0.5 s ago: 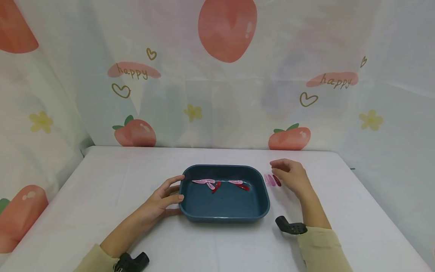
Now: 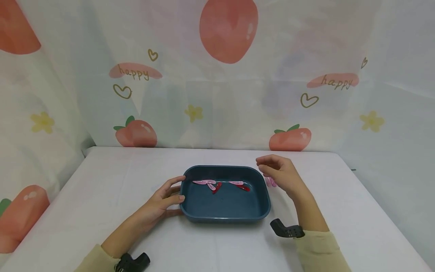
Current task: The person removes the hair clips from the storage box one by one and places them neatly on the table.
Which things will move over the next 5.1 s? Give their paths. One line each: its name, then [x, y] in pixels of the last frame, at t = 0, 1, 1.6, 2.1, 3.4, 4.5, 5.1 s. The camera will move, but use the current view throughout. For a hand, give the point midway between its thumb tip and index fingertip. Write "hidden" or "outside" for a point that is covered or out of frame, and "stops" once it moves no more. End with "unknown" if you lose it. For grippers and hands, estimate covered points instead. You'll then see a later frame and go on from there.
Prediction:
pink hair clip: [237, 183] [237, 183] hidden hidden [232, 181] [249, 175] [262, 172]
right hand: [265, 163] [238, 180] [235, 190] [234, 186] [236, 172] [254, 169] [266, 167]

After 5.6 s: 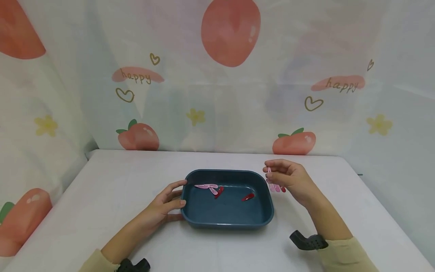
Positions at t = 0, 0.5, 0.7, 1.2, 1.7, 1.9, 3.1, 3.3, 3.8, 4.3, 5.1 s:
pink hair clip: [269, 175] [277, 173] [281, 173] [286, 179] [287, 183] [286, 184] hidden hidden hidden hidden [285, 185]
dark red hair clip: [249, 197] [249, 197] [249, 197] [249, 197] [249, 197] [249, 197] [249, 197] [249, 197] [249, 197] [245, 203] [238, 212]
right hand: [273, 170] [281, 167] [284, 168] [291, 172] [290, 176] [290, 177] [254, 157] [250, 159] [241, 174] [236, 183] [236, 206]

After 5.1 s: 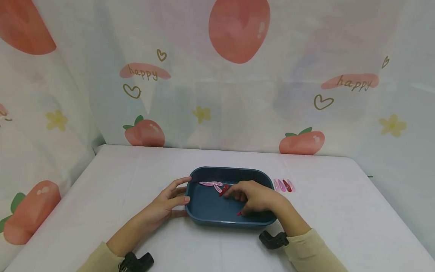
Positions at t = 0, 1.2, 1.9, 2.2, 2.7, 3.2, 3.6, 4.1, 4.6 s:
dark red hair clip: [243, 212] [255, 175] [275, 167] [281, 167] [287, 168] [291, 172] [294, 177] [296, 183] [297, 185]
right hand: [241, 205] [258, 172] [278, 162] [283, 161] [290, 162] [296, 163] [296, 168] [299, 174] [300, 174]

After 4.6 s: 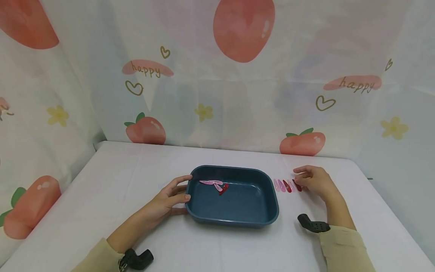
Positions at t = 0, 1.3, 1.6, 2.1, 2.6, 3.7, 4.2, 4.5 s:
red hair clip: [224, 189] [224, 189] [224, 189] [224, 189] [224, 189] [229, 197] stops
right hand: [300, 175] [250, 161] [241, 163] [233, 172] [231, 179] [230, 201] [233, 198] [232, 194]

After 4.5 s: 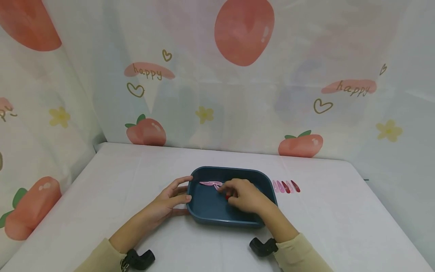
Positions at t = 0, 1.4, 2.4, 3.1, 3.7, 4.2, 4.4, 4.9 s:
red hair clip: [228, 196] [247, 173] [267, 165] [283, 162] [293, 165] [296, 169] [298, 171] [301, 179]
right hand: [232, 195] [251, 168] [271, 160] [288, 156] [298, 158] [302, 161] [303, 162] [305, 172]

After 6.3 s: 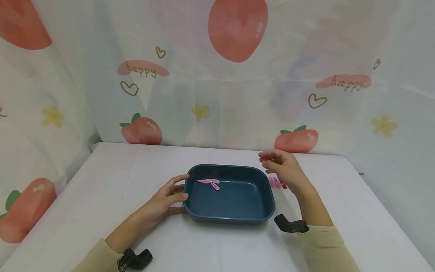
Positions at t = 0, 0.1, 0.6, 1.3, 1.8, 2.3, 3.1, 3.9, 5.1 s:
pink hair clip: [213, 181] [213, 181] [220, 188] [229, 199] [229, 199] [228, 198] [227, 194] [250, 170] [283, 161]
pink hair clip: [204, 181] [204, 181] [210, 188] [218, 198] stops
pink hair clip: [215, 186] [215, 186] [220, 191] [226, 199] stops
right hand: [269, 159] [258, 162] [214, 188] [233, 192] [233, 189] [232, 193] [232, 191] [254, 168] [286, 157]

